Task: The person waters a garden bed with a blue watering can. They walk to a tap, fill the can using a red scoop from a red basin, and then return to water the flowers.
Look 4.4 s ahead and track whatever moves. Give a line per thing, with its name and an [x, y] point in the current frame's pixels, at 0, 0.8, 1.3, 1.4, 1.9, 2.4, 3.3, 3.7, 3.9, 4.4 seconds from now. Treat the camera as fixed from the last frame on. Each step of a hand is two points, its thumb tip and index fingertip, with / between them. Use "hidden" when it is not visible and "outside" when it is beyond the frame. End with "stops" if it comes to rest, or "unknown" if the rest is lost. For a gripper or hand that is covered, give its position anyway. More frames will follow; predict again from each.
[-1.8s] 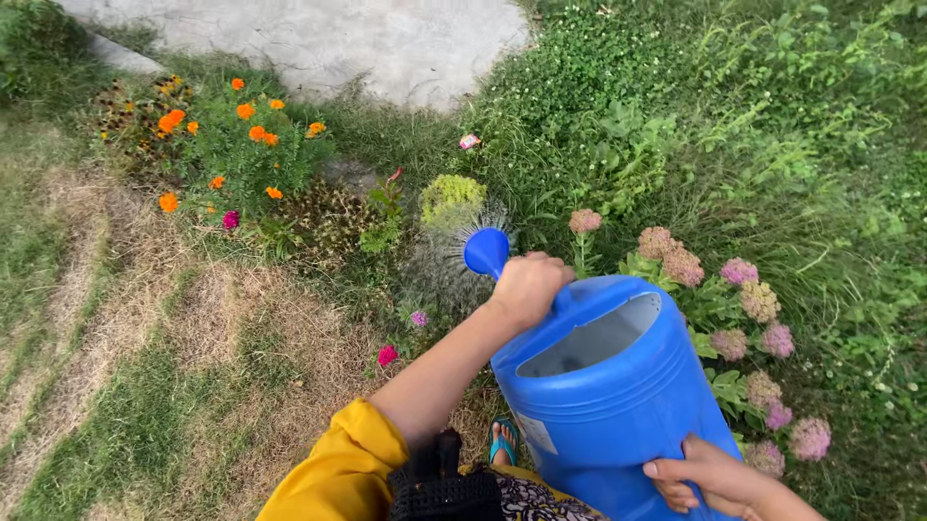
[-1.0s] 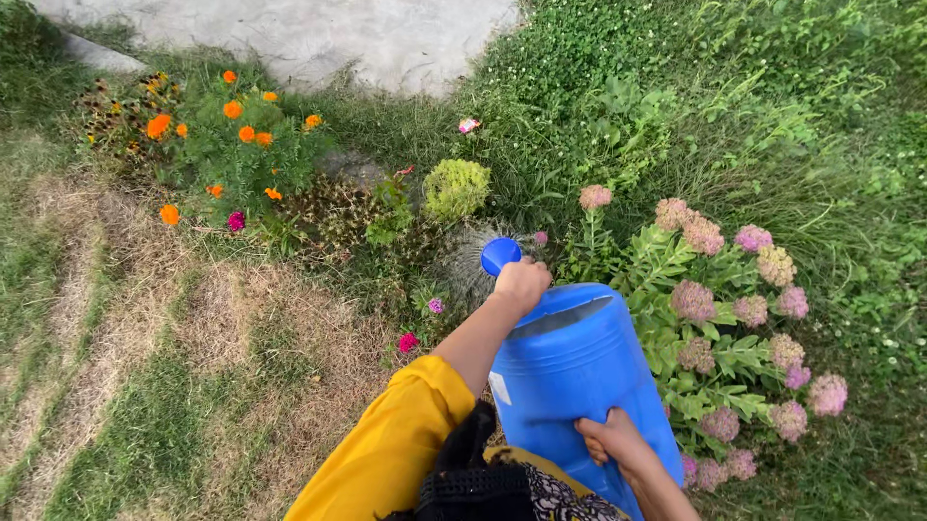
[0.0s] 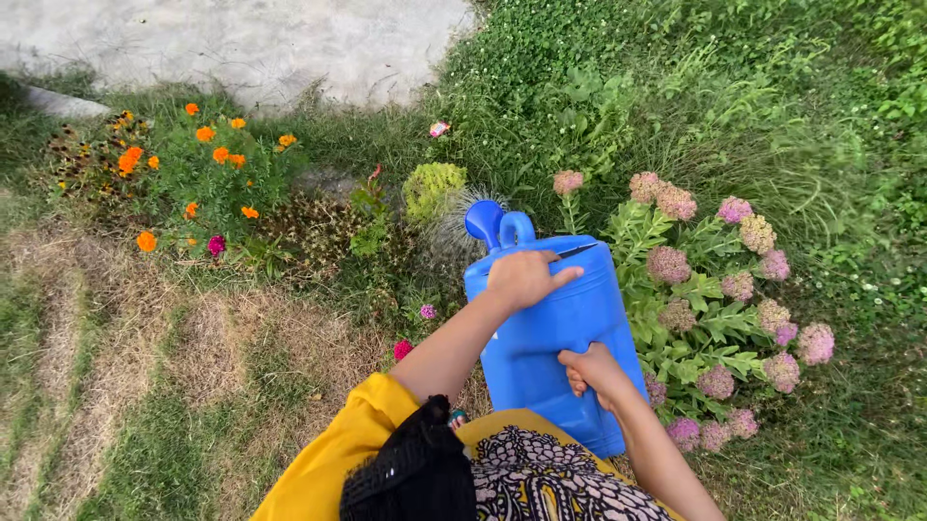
blue watering can: [553, 336] [574, 348] [547, 335] [542, 332] [538, 329] [562, 336] [564, 334] [546, 330] [537, 328] [529, 329]
left hand: [582, 274]/[556, 262] [609, 287]/[569, 284] [564, 270]/[526, 273] [556, 266]/[519, 271] [552, 265]/[516, 268] [586, 274]/[550, 273] [586, 272]/[547, 271] [567, 302]/[562, 244] [552, 316]/[566, 262] [532, 319]/[534, 246]
right hand: [559, 358]/[574, 368] [577, 365]/[590, 381] [550, 350]/[564, 363] [545, 348]/[560, 360] [542, 347]/[556, 357] [563, 353]/[576, 366] [566, 351]/[578, 364] [546, 338]/[559, 349] [538, 335]/[552, 347] [533, 335]/[544, 345]

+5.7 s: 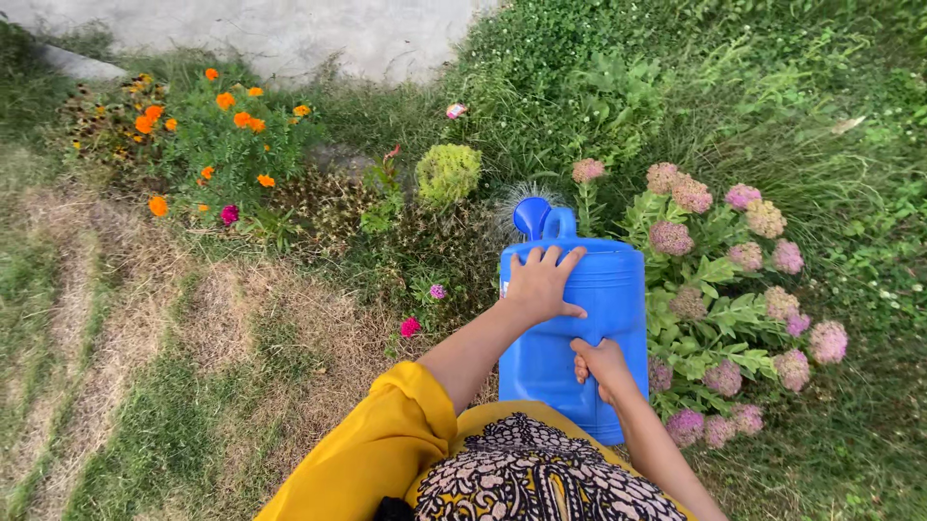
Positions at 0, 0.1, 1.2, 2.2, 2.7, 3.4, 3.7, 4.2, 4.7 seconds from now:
blue watering can: [574, 336] [569, 334] [516, 309] [556, 333] [584, 358] [579, 373] [566, 370] [542, 359] [515, 343]
left hand: [582, 322]/[582, 247] [578, 320]/[575, 247] [517, 297]/[496, 228] [563, 319]/[561, 246] [588, 345]/[592, 273] [580, 355]/[566, 293] [564, 352]/[547, 291] [536, 342]/[508, 289] [510, 326]/[477, 275]
right hand: [571, 344]/[578, 356] [568, 343]/[576, 353] [519, 320]/[529, 326] [556, 344]/[566, 355] [579, 372]/[586, 382] [576, 391]/[583, 402] [566, 388]/[575, 399] [546, 376]/[556, 385] [523, 359]/[531, 366]

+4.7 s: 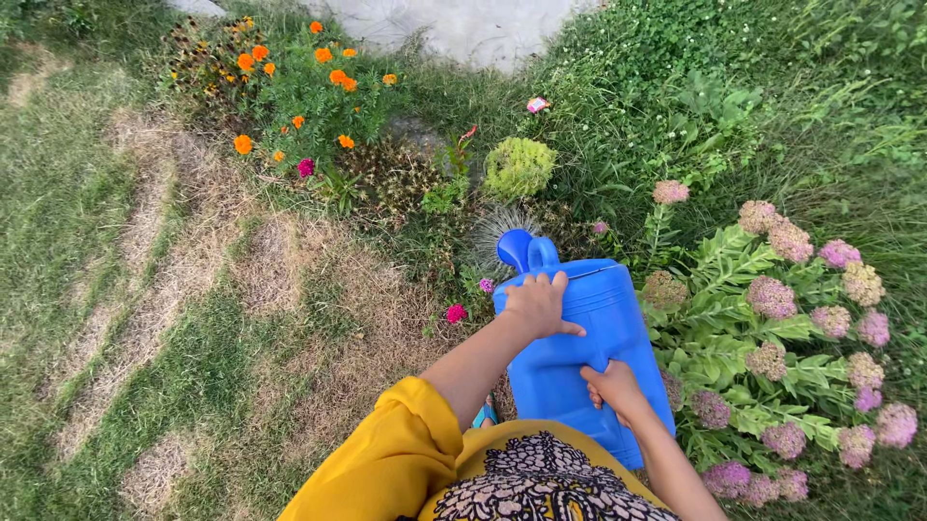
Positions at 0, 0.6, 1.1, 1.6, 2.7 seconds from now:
blue watering can: [579, 356] [581, 339] [601, 341] [625, 360] [648, 372]
left hand: [585, 339]/[556, 280] [593, 322]/[568, 256] [616, 326]/[593, 261] [643, 345]/[625, 277] [672, 359]/[662, 291]
right hand: [581, 373]/[588, 382] [583, 353]/[589, 363] [601, 357]/[607, 367] [621, 376]/[627, 388] [642, 390]/[646, 401]

